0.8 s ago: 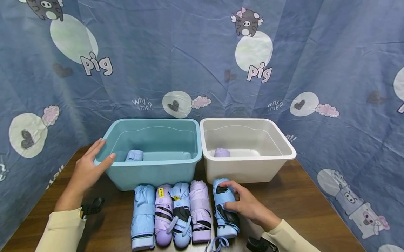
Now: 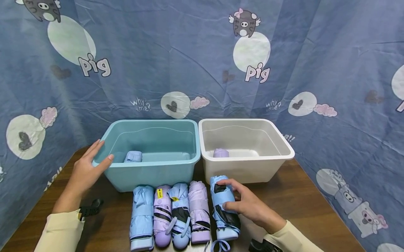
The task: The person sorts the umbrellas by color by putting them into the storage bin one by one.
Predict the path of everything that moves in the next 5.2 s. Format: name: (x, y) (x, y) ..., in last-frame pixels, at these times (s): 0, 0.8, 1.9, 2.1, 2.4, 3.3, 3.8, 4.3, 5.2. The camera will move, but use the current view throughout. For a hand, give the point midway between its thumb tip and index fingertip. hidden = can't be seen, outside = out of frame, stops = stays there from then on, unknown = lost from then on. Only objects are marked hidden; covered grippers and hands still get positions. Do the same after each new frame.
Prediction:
blue and black folded umbrella with flat handle: (225, 207) (223, 205) (210, 174) (204, 161) (197, 150) (171, 135) (159, 134) (157, 141) (162, 148)
right hand: (214, 194) (213, 191) (201, 161) (195, 149) (189, 139) (168, 121) (155, 121) (152, 130) (151, 142)

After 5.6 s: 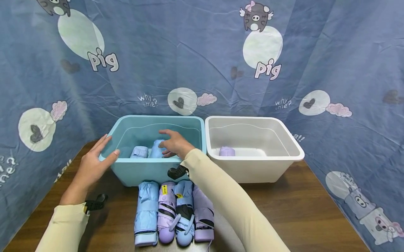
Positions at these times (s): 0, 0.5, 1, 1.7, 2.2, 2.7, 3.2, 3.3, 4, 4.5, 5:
right hand: (154, 140) (152, 139) (152, 134) (169, 139) (184, 159) (203, 177) (209, 182) (209, 182) (205, 191) (197, 194) (194, 198)

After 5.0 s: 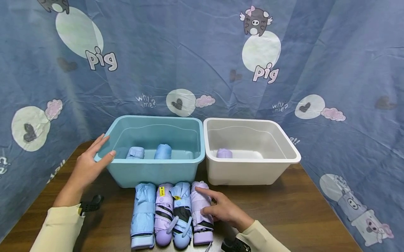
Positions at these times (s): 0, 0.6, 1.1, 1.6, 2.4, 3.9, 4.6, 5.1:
lavender folded umbrella with flat handle: (202, 212) (201, 211) (202, 210) (212, 205) (227, 211) (249, 149) (247, 135) (246, 135)
right hand: (192, 199) (187, 201) (187, 202) (199, 195) (211, 199) (239, 138) (239, 123) (240, 125)

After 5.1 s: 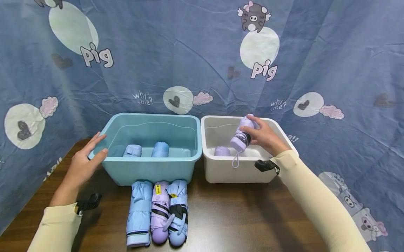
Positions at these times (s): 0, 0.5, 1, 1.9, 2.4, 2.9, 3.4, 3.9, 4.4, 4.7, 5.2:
lavender folded umbrella with flat handle: (244, 134) (244, 139) (245, 142) (246, 145) (245, 145) (234, 151) stops
right hand: (238, 123) (236, 128) (235, 134) (234, 141) (234, 143) (234, 139) (234, 138) (234, 137) (235, 136) (234, 135) (228, 136)

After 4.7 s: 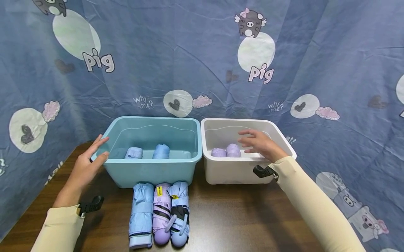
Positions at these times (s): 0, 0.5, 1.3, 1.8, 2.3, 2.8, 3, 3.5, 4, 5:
right hand: (233, 137) (228, 137) (211, 150) (197, 169) (188, 182) (180, 189) (179, 190) (171, 193) (166, 197) (169, 196)

